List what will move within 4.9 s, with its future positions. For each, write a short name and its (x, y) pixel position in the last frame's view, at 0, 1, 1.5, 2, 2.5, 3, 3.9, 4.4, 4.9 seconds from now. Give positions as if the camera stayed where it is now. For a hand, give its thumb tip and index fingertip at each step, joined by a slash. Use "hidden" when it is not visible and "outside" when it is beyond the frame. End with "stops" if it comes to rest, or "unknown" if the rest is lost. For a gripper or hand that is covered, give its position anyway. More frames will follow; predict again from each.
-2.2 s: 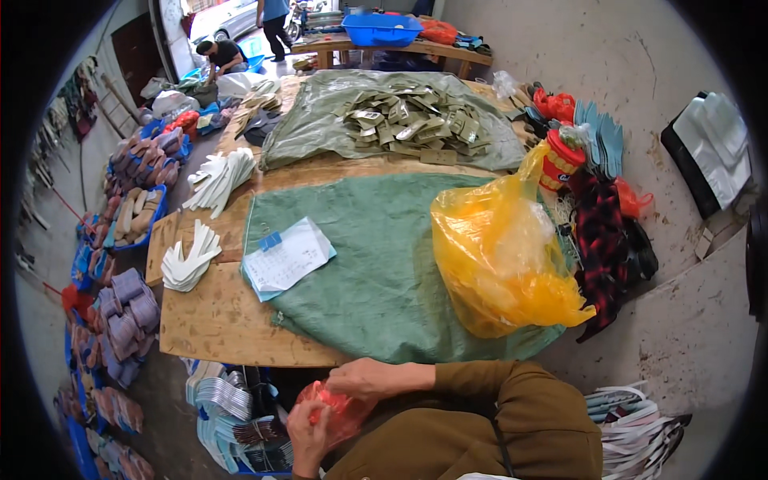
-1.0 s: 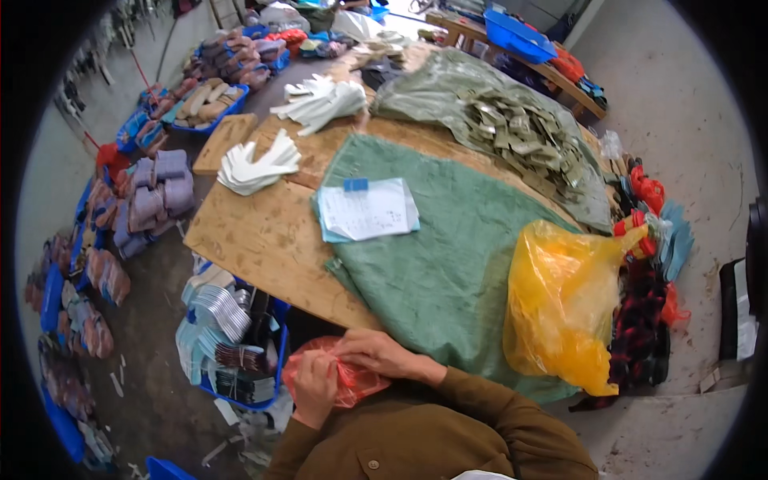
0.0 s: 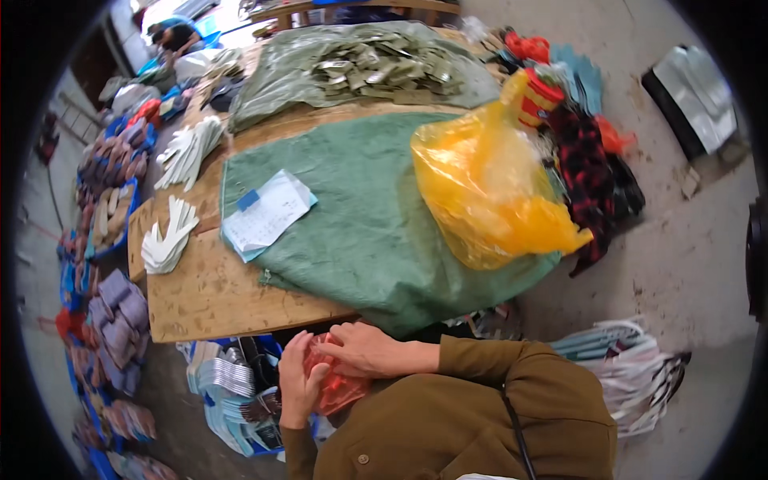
red plastic bag: (334, 378) (369, 361) stops
yellow plastic bag: (492, 192) (485, 193) (502, 197) (567, 213) (623, 264) (606, 316) (502, 326) stops
green woven sack: (366, 222) (366, 222) (366, 222) (366, 222) (366, 222) (366, 222) (366, 222) (436, 230) (445, 223)
papers with blue clip: (269, 215) (269, 215) (269, 215) (269, 215) (269, 215) (269, 215) (272, 232) (231, 239) (229, 263)
left hand: (328, 364)/(307, 339) (504, 144)/(483, 96) (484, 180)/(479, 169) (431, 208)/(432, 195) (536, 280)/(541, 230) (474, 273)/(479, 232) (250, 227)/(222, 214) (197, 226)/(196, 237) (340, 257)/(328, 219)
right hand: (341, 368)/(332, 351) (437, 218)/(443, 192) (508, 200)/(527, 177) (633, 197)/(628, 206) (698, 310)/(690, 302) (661, 296)/(650, 294) (552, 297)/(536, 295) (533, 274)/(529, 263) (532, 324)/(517, 328)

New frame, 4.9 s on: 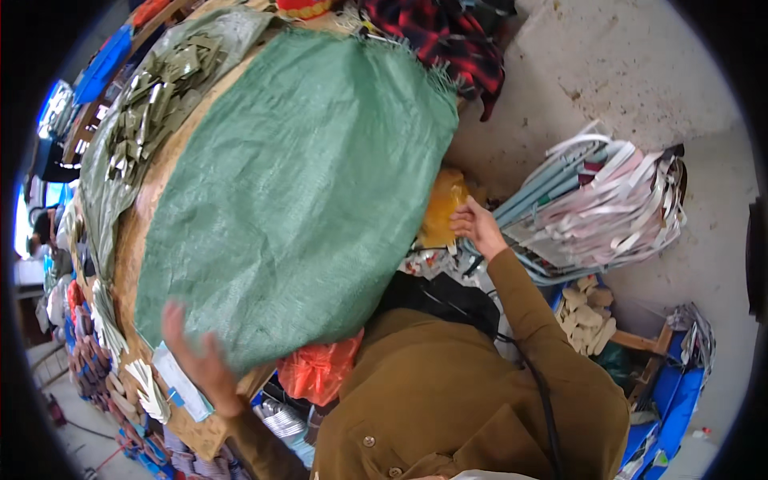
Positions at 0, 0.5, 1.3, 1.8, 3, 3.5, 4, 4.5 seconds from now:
green woven sack: (300, 198) (300, 198) (300, 198) (300, 198) (321, 194) (297, 209) (308, 198) (408, 129)
left hand: (208, 331)/(178, 312) (377, 207)/(400, 167) (408, 175)/(397, 130) unknown
right hand: (472, 201)/(459, 214) (442, 236)/(437, 241) (408, 203)/(409, 200) (412, 213)/(412, 210) (321, 25)/(310, 18) (489, 112)/(513, 90) (424, 170)/(416, 149) (513, 185)/(522, 154)

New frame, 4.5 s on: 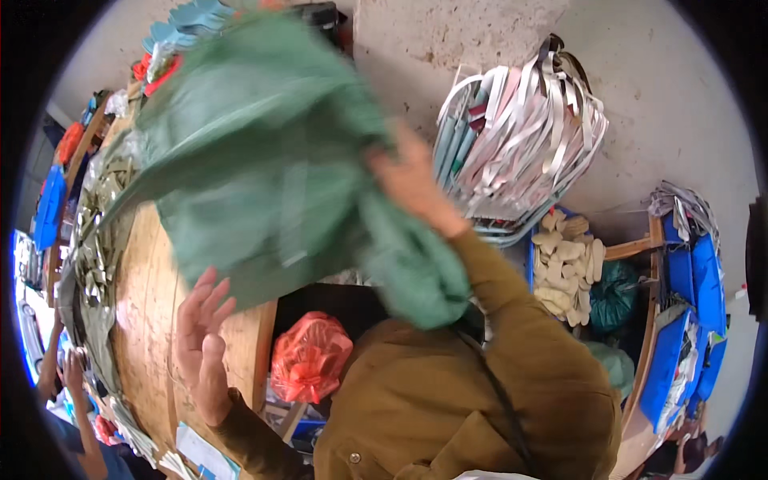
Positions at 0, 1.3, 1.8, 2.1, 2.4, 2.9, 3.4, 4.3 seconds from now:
red plastic bag: (311, 356) (306, 359) (305, 362) (301, 366) (267, 343) (213, 254) (187, 283) (201, 278)
left hand: (205, 328)/(206, 283) (325, 373)/(290, 361) (320, 368)/(285, 358) (311, 377)/(282, 368) (231, 422)/(226, 423) (230, 395)/(232, 404) (222, 390)/(225, 400) (228, 404)/(230, 411)
right hand: (374, 166)/(372, 135) (324, 370)/(290, 368) (321, 365)/(302, 360) (312, 367)/(300, 359) (271, 321)/(273, 308) (205, 250)/(201, 235) (181, 288)/(180, 279) (176, 253)/(175, 252)

